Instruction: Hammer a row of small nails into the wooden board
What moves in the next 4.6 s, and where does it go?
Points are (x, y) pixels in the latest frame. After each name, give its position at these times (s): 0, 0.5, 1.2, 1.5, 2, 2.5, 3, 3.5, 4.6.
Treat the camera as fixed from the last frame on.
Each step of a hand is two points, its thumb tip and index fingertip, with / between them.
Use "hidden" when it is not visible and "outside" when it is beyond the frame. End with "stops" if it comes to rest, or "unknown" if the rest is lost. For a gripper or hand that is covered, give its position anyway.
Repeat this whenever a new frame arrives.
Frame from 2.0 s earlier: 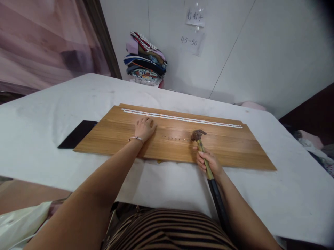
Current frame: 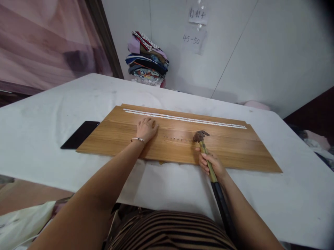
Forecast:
left hand: (157, 125)/(156, 123) (157, 125)/(157, 123) (156, 126)/(156, 123) (156, 125)/(156, 123) (157, 122)/(157, 124) (163, 122)/(160, 118) stops

